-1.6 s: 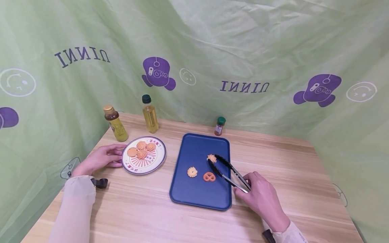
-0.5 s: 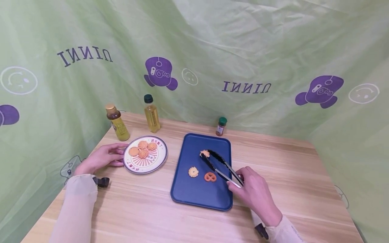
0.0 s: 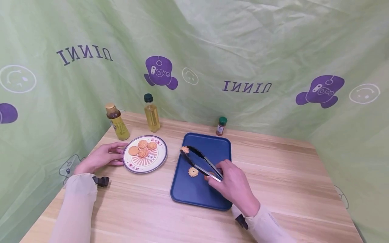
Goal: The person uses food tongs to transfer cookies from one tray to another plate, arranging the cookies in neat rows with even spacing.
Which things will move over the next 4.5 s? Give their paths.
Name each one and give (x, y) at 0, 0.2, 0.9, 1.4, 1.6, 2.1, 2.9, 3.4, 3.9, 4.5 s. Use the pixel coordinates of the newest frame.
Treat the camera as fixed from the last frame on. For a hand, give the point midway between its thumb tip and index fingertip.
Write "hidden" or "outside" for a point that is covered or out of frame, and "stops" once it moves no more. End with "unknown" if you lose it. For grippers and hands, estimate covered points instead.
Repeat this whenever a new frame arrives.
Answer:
metal tongs with black tips: (202, 164) (188, 162) (169, 162) (168, 161) (168, 162) (178, 165) (199, 180) (211, 184) stops
golden swirl cookie: (185, 150) (171, 150) (154, 154) stops
right hand: (213, 176) (199, 173) (181, 172) (181, 173) (181, 172) (190, 175) (211, 190) (223, 196) stops

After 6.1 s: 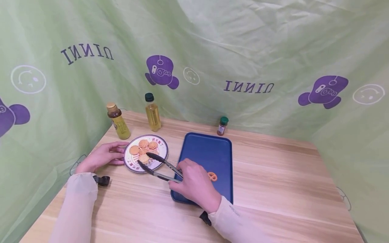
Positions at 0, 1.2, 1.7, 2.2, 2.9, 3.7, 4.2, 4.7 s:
metal tongs with black tips: (162, 169) (151, 169) (150, 168) (157, 169) (182, 175) (224, 190) (230, 199) (229, 197)
pale flower-shaped ring cookie: (144, 159) (135, 160) stops
right hand: (174, 178) (161, 178) (161, 178) (169, 180) (192, 186) (234, 206) (240, 215) (239, 214)

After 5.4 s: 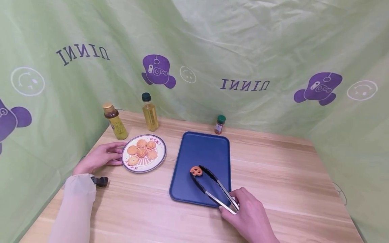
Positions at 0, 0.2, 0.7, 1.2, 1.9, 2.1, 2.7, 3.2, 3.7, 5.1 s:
metal tongs with black tips: (215, 190) (206, 185) (175, 176) (159, 171) (158, 171) (160, 170) (175, 171) (208, 169) (247, 167) (263, 171)
brown pretzel-shaped cookie: (196, 171) (187, 168) (157, 163) (144, 161) stops
right hand: (225, 205) (216, 200) (186, 188) (170, 182) (170, 181) (171, 181) (185, 183) (217, 183) (255, 182) (270, 185)

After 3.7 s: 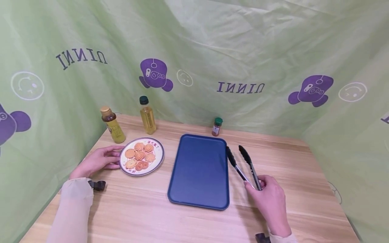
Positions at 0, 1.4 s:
metal tongs with black tips: (244, 168) (260, 171)
right hand: (252, 182) (267, 185)

